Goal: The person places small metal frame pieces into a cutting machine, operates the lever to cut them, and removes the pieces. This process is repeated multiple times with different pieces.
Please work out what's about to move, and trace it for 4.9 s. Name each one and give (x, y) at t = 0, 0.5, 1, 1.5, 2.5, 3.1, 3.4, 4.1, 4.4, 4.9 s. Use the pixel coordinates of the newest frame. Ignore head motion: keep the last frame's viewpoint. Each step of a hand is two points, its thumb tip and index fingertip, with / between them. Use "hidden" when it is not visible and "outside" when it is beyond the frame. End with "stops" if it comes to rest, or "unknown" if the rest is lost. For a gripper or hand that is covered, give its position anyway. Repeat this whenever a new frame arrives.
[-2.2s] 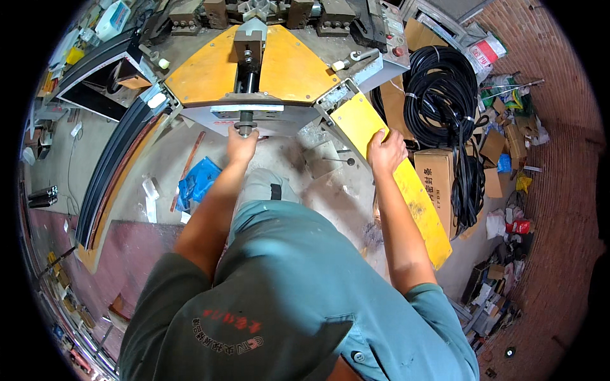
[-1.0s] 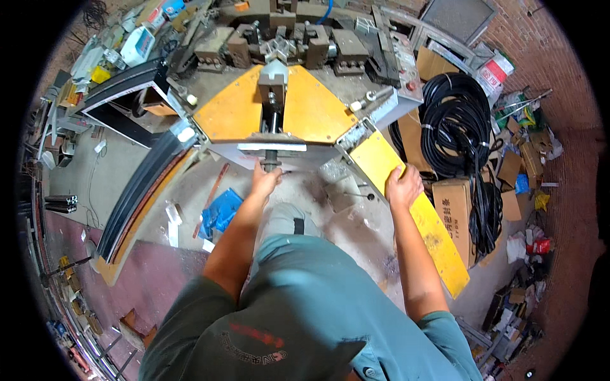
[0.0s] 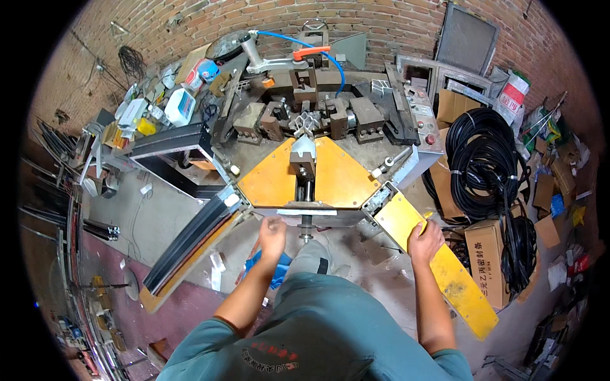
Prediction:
left hand: (283, 219)/(278, 217) (301, 130)/(303, 139) (304, 139)/(305, 146) (306, 143)/(304, 149) (304, 138)/(305, 144) (303, 131)/(305, 136) (306, 128)/(305, 135) (301, 132)/(304, 136) (300, 132)/(301, 138) (297, 139)/(298, 141)
right hand: (421, 225)/(429, 221) (424, 228)/(432, 224) (428, 234)/(435, 229) (430, 235)/(437, 230) (317, 246)/(306, 243) (310, 237)/(304, 235) (313, 238)/(304, 235) (312, 244)/(306, 238) (305, 245)/(304, 244) (295, 247)/(299, 249)

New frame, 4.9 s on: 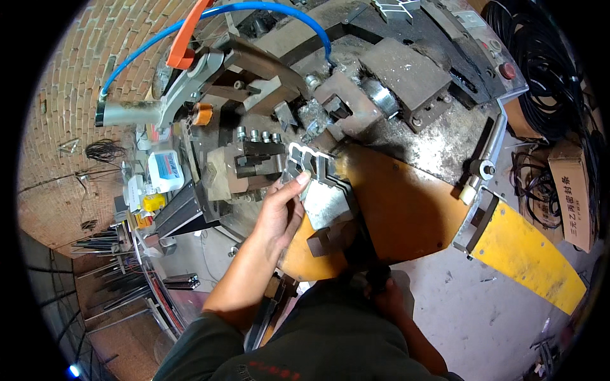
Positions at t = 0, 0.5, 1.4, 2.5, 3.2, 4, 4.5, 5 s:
small aluminum corner profile piece: (313, 167) (309, 170) (308, 174) (310, 170) (311, 170) (327, 167) (323, 169) (318, 171)
dark metal screw knob with handle: (377, 275) (379, 279) (379, 284) (378, 284) (382, 281) (370, 281) (364, 279) hidden
left hand: (303, 178)/(309, 172) (301, 183)/(304, 178) (298, 184)/(307, 179) (301, 185)/(310, 177) (309, 185)/(314, 176) (325, 181)/(331, 174) (326, 184)/(331, 180) (315, 178)/(330, 184)
right hand: (370, 284)/(375, 277) (370, 290)/(373, 284) (367, 288)/(371, 284) (376, 298)/(382, 285) (391, 291)/(380, 284) (409, 282)/(390, 281) (406, 289)/(397, 282) (384, 299)/(398, 288)

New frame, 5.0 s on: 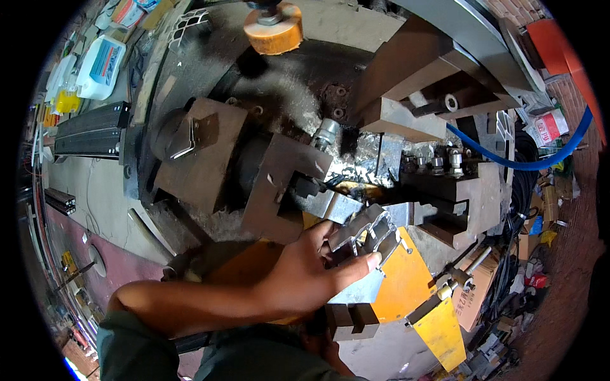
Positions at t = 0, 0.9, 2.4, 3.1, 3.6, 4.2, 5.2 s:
small aluminum corner profile piece: (368, 236) (369, 235) (364, 234) (363, 234) (363, 233) (376, 225) (376, 225)
left hand: (382, 258)/(362, 249) (374, 256)/(357, 246) (372, 262)/(361, 241) (372, 262)/(364, 248) (366, 260)/(353, 244) (301, 320)/(272, 269) outside
right hand: (301, 331)/(309, 319) (298, 323)/(301, 305) (305, 329)/(304, 315) (309, 329)/(308, 313) (308, 327)/(305, 309) (348, 322)/(347, 318) (384, 337)/(381, 331)

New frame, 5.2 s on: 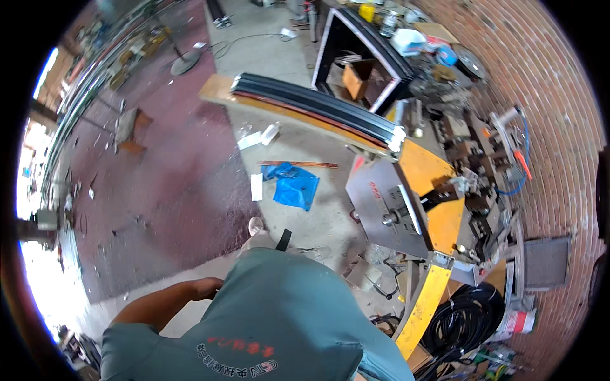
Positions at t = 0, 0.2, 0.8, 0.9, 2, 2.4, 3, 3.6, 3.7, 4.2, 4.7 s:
left hand: (231, 289)/(237, 290) (211, 306)/(219, 310) (173, 305)/(182, 310) (171, 302)/(180, 306) (141, 153)/(140, 156) (155, 77)/(154, 80) (228, 47)/(228, 49) (341, 30)/(348, 30) (354, 35)/(362, 35) (401, 54)/(408, 54) (484, 101)/(486, 102)
right hand: (347, 316)/(347, 311) (335, 314)/(335, 309) (259, 292)/(260, 286) (253, 289)/(255, 283) (186, 118)/(191, 119) (186, 84)/(191, 84) (250, 50)/(256, 52) (296, 51)/(300, 53) (309, 58)/(313, 60) (415, 126)/(420, 128) (461, 212)/(460, 221)

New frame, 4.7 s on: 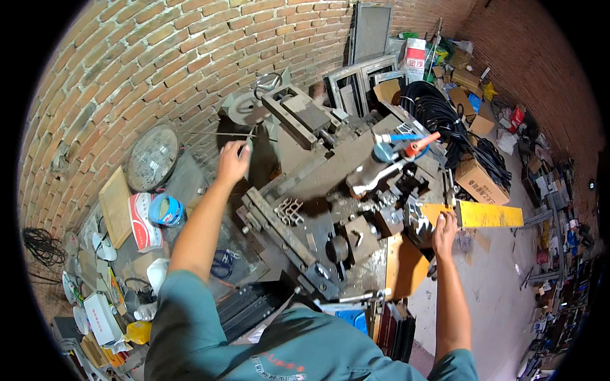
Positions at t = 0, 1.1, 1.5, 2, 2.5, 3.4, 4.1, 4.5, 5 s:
chrome handwheel: (269, 84) (269, 84) (267, 86) (267, 87) (255, 82) (255, 80) (250, 82) stops
left hand: (247, 149)/(244, 144) (276, 67)/(267, 70) (251, 80)/(256, 92) (274, 73)/(262, 73) (244, 78)/(245, 84) (264, 64)/(249, 61) (259, 69)/(246, 73) (239, 70)/(236, 73) (259, 70)/(250, 67)
right hand: (442, 217)/(443, 213) (439, 223)/(437, 225) (438, 224)/(438, 228) (435, 222)/(435, 227) (436, 221)/(437, 221) (413, 231)/(423, 222) stops

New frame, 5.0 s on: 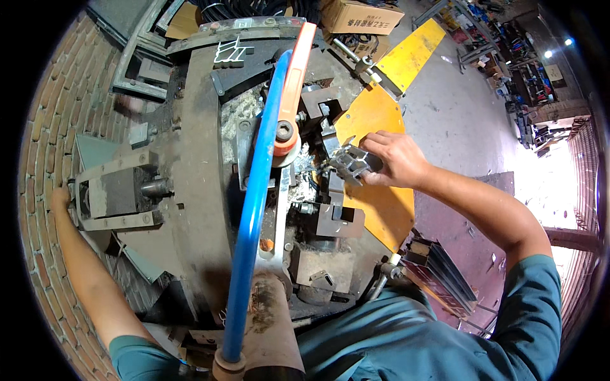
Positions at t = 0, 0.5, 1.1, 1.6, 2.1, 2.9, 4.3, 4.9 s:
small aluminum corner profile piece: (350, 163) (346, 161) (351, 164) (352, 165) (345, 161) (352, 165) (349, 165) (467, 258)
chrome handwheel: (71, 202) (64, 203) (73, 195) (73, 193) (61, 208) (70, 191) (68, 202) outside
left hand: (64, 178)/(59, 183) (57, 212)/(62, 215) (62, 178)/(62, 182) (62, 185)/(66, 197) (59, 176)/(54, 182) (64, 174)/(63, 196) (51, 213)/(50, 218) outside
right hand: (368, 174)/(369, 152) (368, 173)/(367, 149) (372, 176)/(373, 154) (371, 176)/(371, 153) (363, 173)/(365, 151) (364, 176)/(368, 156) (359, 172)/(358, 152) (445, 261)/(456, 241)

